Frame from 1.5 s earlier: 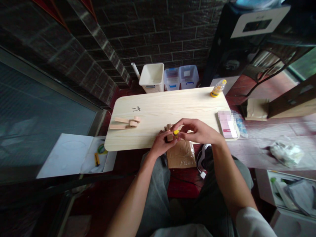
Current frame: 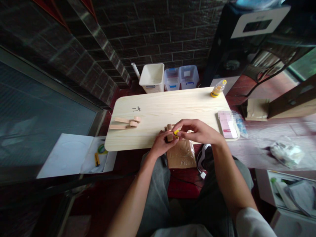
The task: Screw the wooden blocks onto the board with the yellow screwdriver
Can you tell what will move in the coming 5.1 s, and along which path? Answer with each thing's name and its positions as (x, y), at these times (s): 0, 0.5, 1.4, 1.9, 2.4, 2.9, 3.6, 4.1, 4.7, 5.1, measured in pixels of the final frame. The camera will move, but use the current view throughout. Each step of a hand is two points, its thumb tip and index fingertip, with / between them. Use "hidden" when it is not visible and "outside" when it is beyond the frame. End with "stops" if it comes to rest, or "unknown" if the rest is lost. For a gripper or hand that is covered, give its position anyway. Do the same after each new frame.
yellow screwdriver: (176, 133) (176, 134) (174, 138) (174, 140) (178, 140) (177, 139) (175, 138) (176, 138) (176, 139) (176, 136)
left hand: (177, 139)/(177, 136) (177, 140)/(176, 138) (175, 144)/(175, 141) stops
right hand: (179, 135)/(173, 132) (178, 137)/(172, 133) (175, 142)/(170, 138) (175, 145)/(169, 139) (178, 145)/(172, 137) (179, 145)/(173, 137) (177, 145)/(169, 136) (176, 144)/(171, 135) (178, 142)/(173, 134) (175, 142)/(172, 134)

